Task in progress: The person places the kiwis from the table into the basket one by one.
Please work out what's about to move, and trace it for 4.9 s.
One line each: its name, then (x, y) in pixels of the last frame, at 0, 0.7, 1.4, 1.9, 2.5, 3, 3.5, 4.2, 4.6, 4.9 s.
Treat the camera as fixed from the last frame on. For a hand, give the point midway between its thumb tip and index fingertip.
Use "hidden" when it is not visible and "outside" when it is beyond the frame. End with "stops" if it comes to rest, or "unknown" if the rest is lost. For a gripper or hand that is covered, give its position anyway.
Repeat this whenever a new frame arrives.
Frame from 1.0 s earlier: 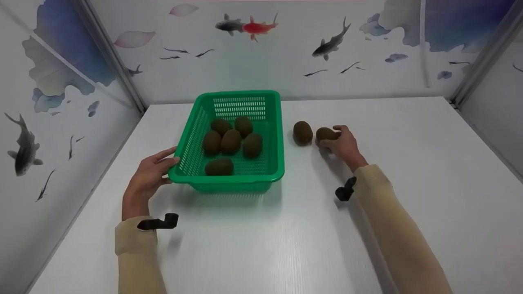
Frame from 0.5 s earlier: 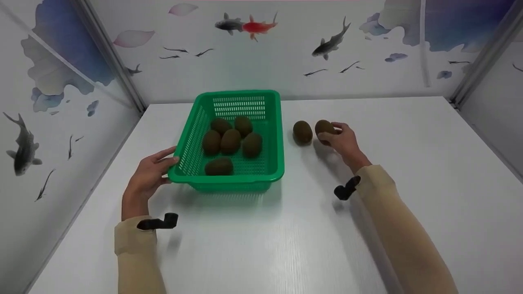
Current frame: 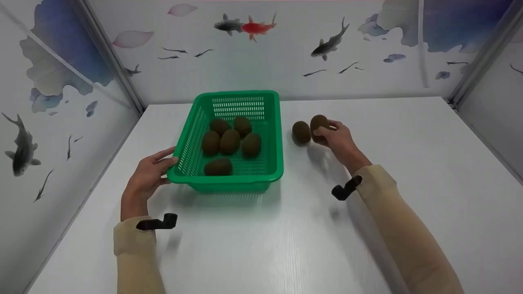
brown kiwi: (320, 128) (305, 123) (286, 116) (269, 119) (249, 138) (244, 149) (232, 164) (221, 172) stops
right hand: (325, 127) (310, 119) (291, 111) (274, 112) (252, 129) (247, 141) (243, 154) (248, 137) (267, 123) (282, 116)

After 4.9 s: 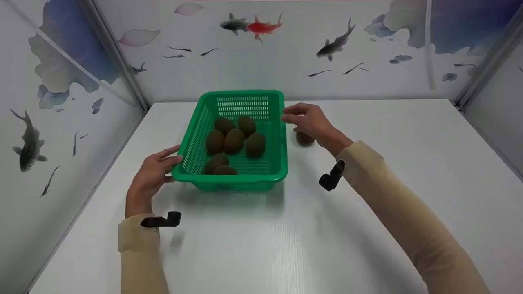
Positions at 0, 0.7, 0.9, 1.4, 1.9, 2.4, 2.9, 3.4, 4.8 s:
brown kiwi: (306, 136) (306, 136) (306, 136) (305, 133) (304, 133) (305, 133) (308, 130) (308, 124) (277, 124)
right hand: (287, 115) (307, 116) (310, 118) (308, 125) (308, 128) (311, 128) (313, 126) (312, 120) (279, 118)

